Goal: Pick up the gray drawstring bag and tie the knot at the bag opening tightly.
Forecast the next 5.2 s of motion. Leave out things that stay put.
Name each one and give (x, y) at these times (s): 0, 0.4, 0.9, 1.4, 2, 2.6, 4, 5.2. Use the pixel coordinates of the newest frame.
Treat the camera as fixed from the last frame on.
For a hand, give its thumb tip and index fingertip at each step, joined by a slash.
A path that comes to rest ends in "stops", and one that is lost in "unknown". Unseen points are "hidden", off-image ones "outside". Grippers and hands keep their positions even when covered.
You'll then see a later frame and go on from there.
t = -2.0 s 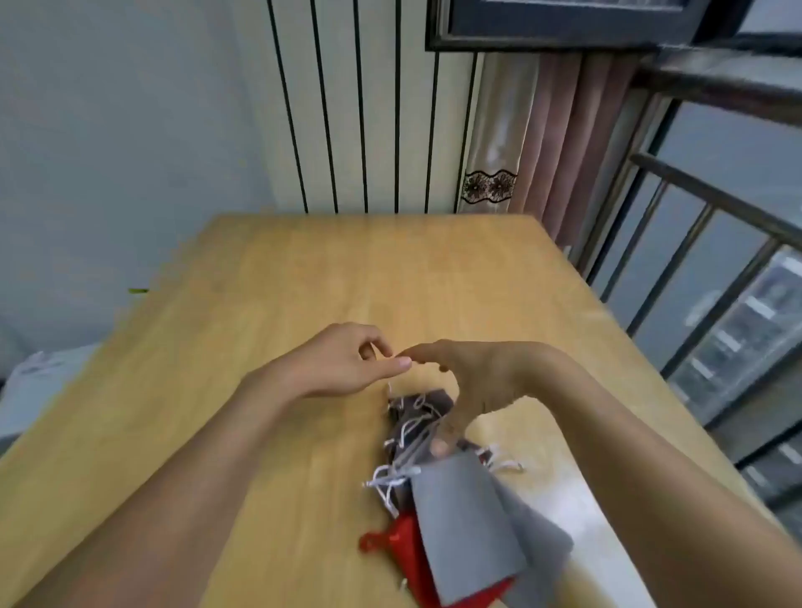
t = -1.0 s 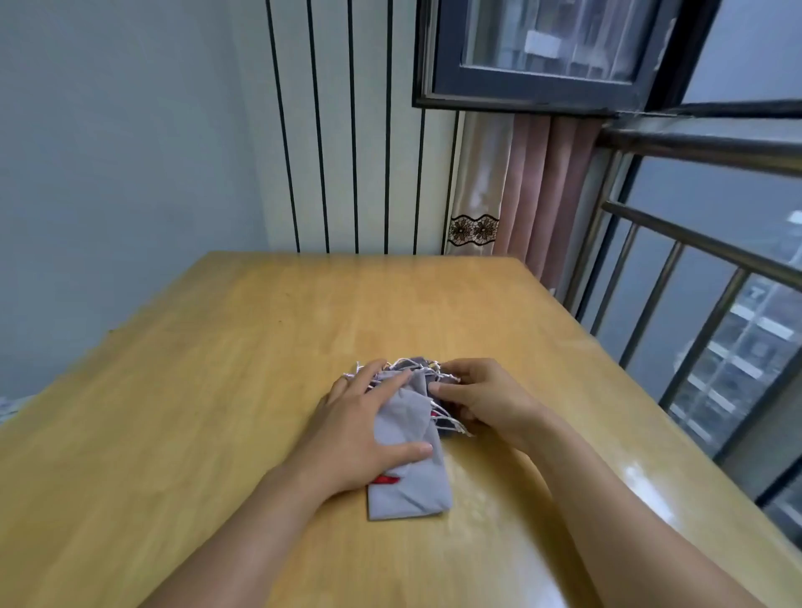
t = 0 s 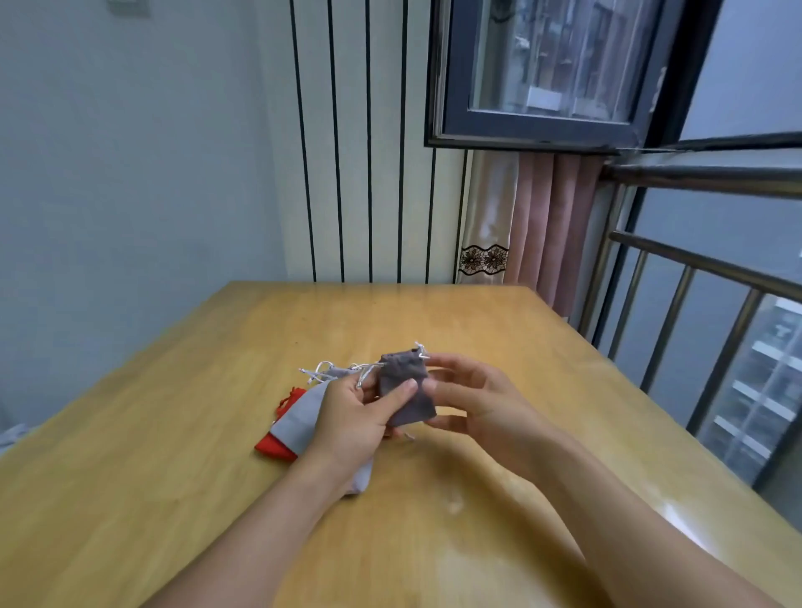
small gray drawstring bag: (406, 389) (418, 404) (399, 401) (416, 392) (418, 409) (403, 407) (407, 426) (435, 445)
left hand: (412, 384)/(412, 379) (410, 375)/(417, 381) (372, 356)/(393, 369) (359, 352)/(369, 368) (360, 338)/(373, 367) (403, 371)/(413, 362) (399, 375)/(402, 366) (413, 384)/(425, 397)
right hand: (421, 390)/(415, 364) (433, 376)/(429, 388) (436, 387)/(431, 397) (462, 344)/(472, 371) (450, 340)/(457, 370) (428, 371)/(414, 355) (422, 374)/(412, 369) (414, 383)/(409, 380)

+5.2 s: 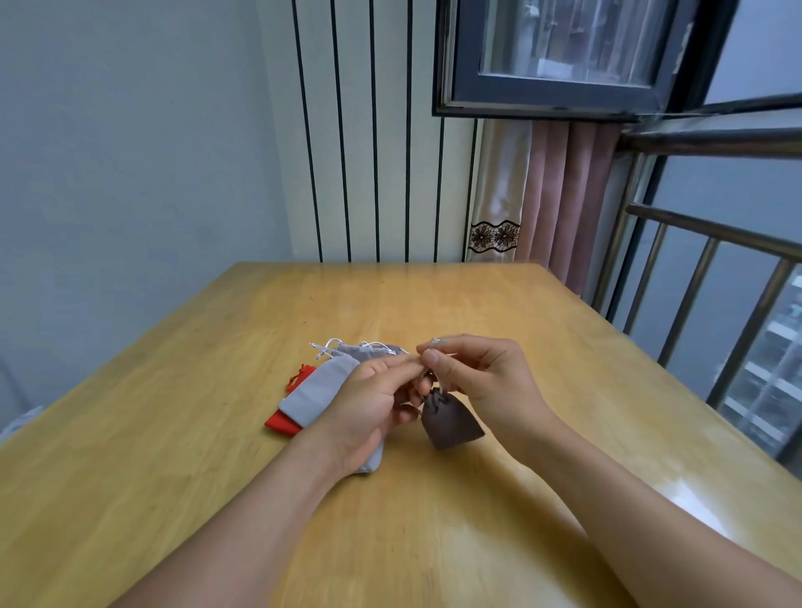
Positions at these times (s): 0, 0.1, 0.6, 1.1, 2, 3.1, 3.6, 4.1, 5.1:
small gray drawstring bag: (449, 421) (454, 424) (448, 414) (426, 403) (425, 405) (421, 401) (417, 395) (422, 397) (427, 409)
left hand: (426, 359)/(438, 372) (433, 368)/(442, 376) (422, 354)/(437, 366) (409, 352)/(415, 346) (418, 354)/(418, 348) (415, 349)/(415, 346) (416, 349)/(419, 348) (430, 361)/(424, 359) (437, 370)/(434, 360)
right hand: (427, 358)/(421, 354) (429, 359)/(422, 359) (431, 354)/(441, 333) (424, 367)/(411, 359) (425, 374)/(416, 359) (437, 349)/(423, 351) (422, 373)/(422, 371) (425, 374)/(425, 378) (429, 376)/(420, 373)

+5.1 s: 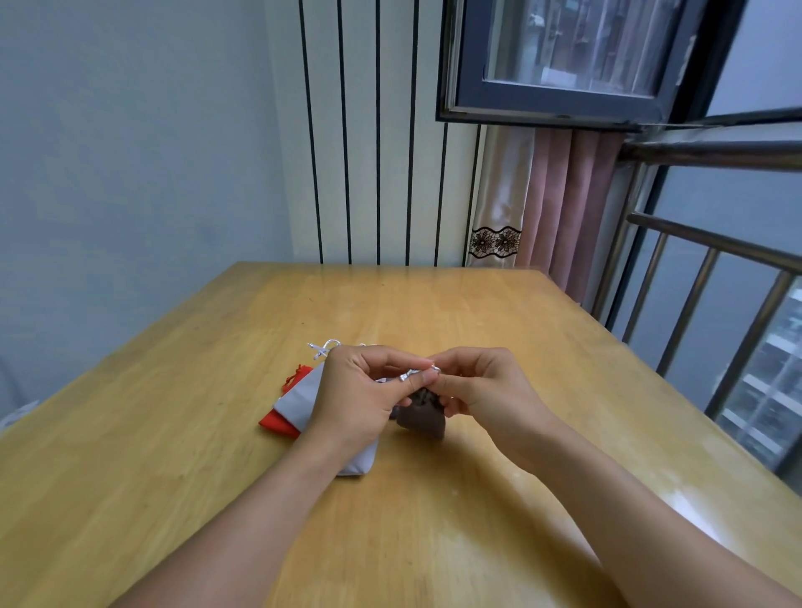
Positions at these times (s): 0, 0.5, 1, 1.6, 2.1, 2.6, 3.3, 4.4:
small gray drawstring bag: (424, 414) (423, 405) (421, 378) (430, 381) (438, 399) (442, 395) (416, 402) (404, 411)
left hand: (435, 375)/(432, 364) (424, 362)/(423, 353) (392, 325)/(413, 334) (404, 343)/(425, 352) (432, 378)/(429, 383) (428, 368)/(426, 397) (417, 350)/(432, 366) (421, 361)/(429, 372)
right hand: (427, 380)/(418, 377) (439, 358)/(430, 347) (459, 339)/(453, 318) (417, 384)/(428, 390) (439, 382)/(429, 397) (434, 365)/(444, 376) (436, 370)/(439, 383) (436, 379)/(437, 383)

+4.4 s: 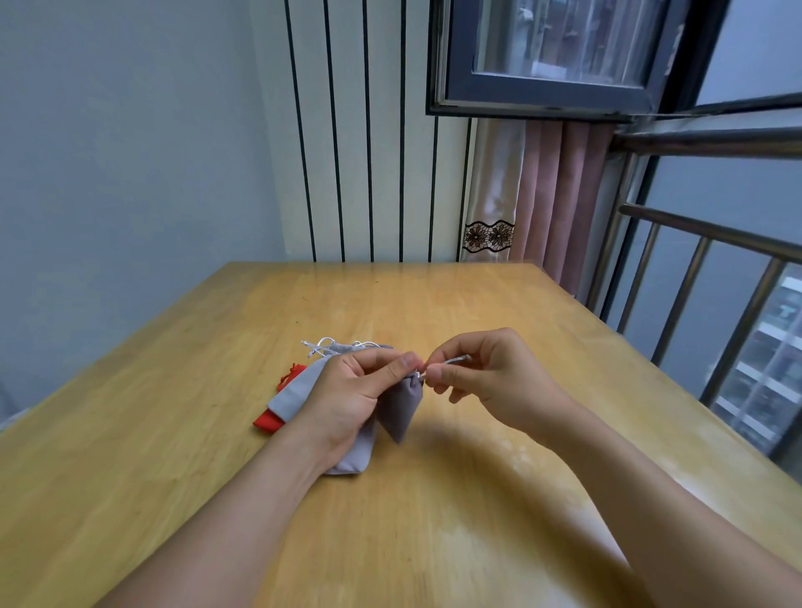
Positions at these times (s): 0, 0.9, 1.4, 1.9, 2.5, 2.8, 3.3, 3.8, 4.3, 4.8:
small gray drawstring bag: (400, 407) (407, 423) (405, 415) (431, 431) (429, 412) (426, 408) (431, 404) (428, 402) (437, 407) (430, 415)
left hand: (415, 356)/(424, 367) (424, 378)/(428, 385) (414, 372)/(416, 363) (441, 389)/(434, 354) (426, 367)/(432, 362) (424, 359)/(425, 365) (421, 357)/(416, 341) (426, 357)/(420, 356) (430, 367)/(435, 365) (430, 380)/(426, 382)
right hand: (431, 374)/(432, 378) (430, 383)/(435, 385) (445, 372)/(441, 366) (431, 376)/(431, 374) (435, 372)/(435, 380) (426, 376)/(424, 380) (429, 370)/(420, 376) (421, 357)/(422, 379) (429, 364)/(423, 380) (427, 381)/(425, 387)

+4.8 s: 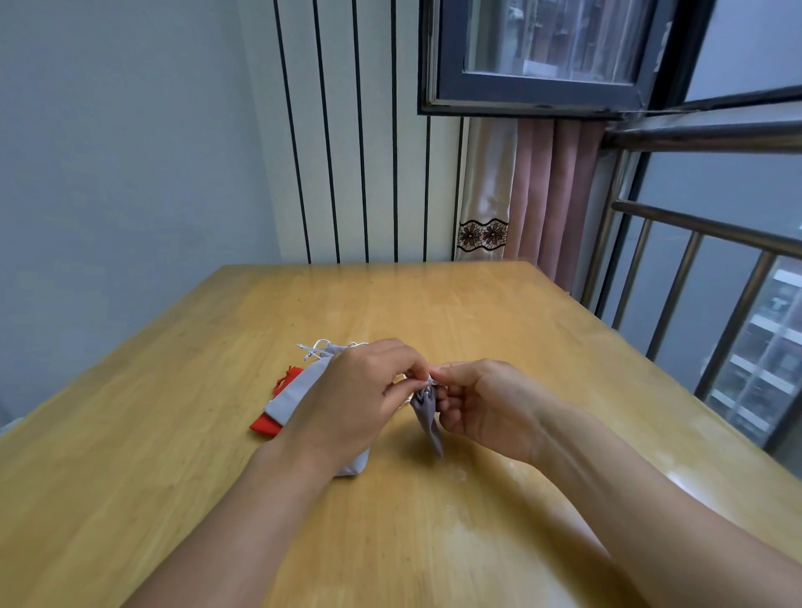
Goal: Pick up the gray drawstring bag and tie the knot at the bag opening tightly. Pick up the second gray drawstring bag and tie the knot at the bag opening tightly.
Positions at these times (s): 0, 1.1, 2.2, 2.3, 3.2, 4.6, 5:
stack of gray and red drawstring bags: (303, 397) (303, 397) (339, 410) (340, 411) (331, 410) (270, 396) (270, 396)
small gray drawstring bag: (426, 415) (411, 398) (444, 351) stops
small gray drawstring bag: hidden hidden hidden hidden (419, 361) (424, 390) (416, 386)
left hand: (426, 380)/(423, 381) (407, 359)/(412, 364) (401, 408)/(368, 360) (393, 411)/(369, 366) (384, 397)/(358, 364) (392, 360)/(398, 380) (368, 335)/(372, 361)
right hand: (423, 380)/(421, 386) (423, 361)/(416, 377) (423, 385)/(425, 362) (407, 409)/(409, 396) (429, 357)/(426, 350) (449, 347)/(442, 356) (464, 332)/(454, 332)

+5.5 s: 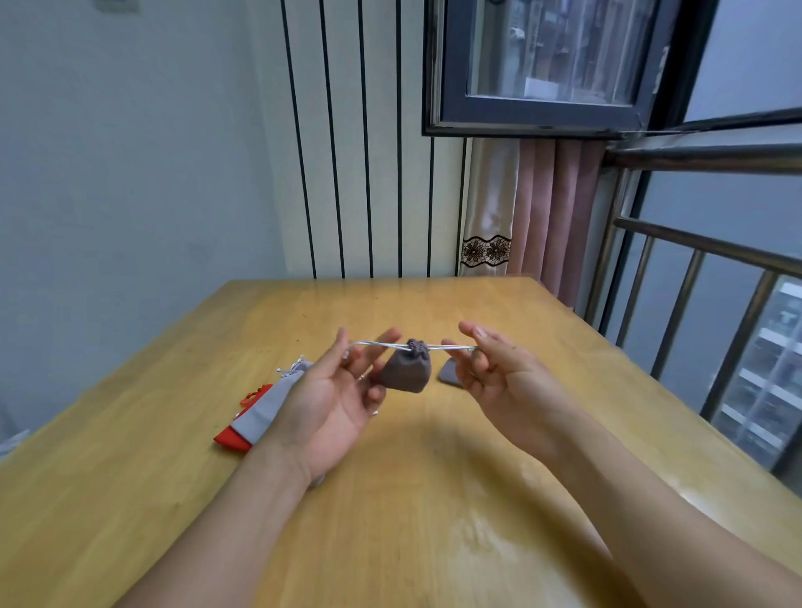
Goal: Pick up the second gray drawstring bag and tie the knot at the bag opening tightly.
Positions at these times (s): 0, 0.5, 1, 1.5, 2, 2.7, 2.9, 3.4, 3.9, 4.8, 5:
small gray drawstring bag: (406, 369) (403, 392) (396, 419) (412, 443) (409, 446) (436, 447) (431, 446) (413, 437) (417, 385) (422, 428) (428, 417)
left hand: (352, 328)/(357, 355) (375, 338)/(386, 360) (404, 362)/(416, 366) (435, 386)/(433, 412) (413, 370)/(424, 399) (421, 389)/(421, 380) (421, 386)/(426, 383) (421, 387)/(435, 373) (373, 340)/(388, 344) (411, 409)/(412, 382) (411, 409)/(412, 385)
right hand: (470, 333)/(455, 326) (456, 344)/(443, 340) (440, 361)/(427, 357) (429, 372)/(424, 371) (436, 379)/(434, 361) (416, 392)/(416, 386) (419, 388)/(416, 389) (424, 380)/(413, 373) (452, 354)/(444, 337) (416, 423)/(425, 416) (420, 404)/(439, 425)

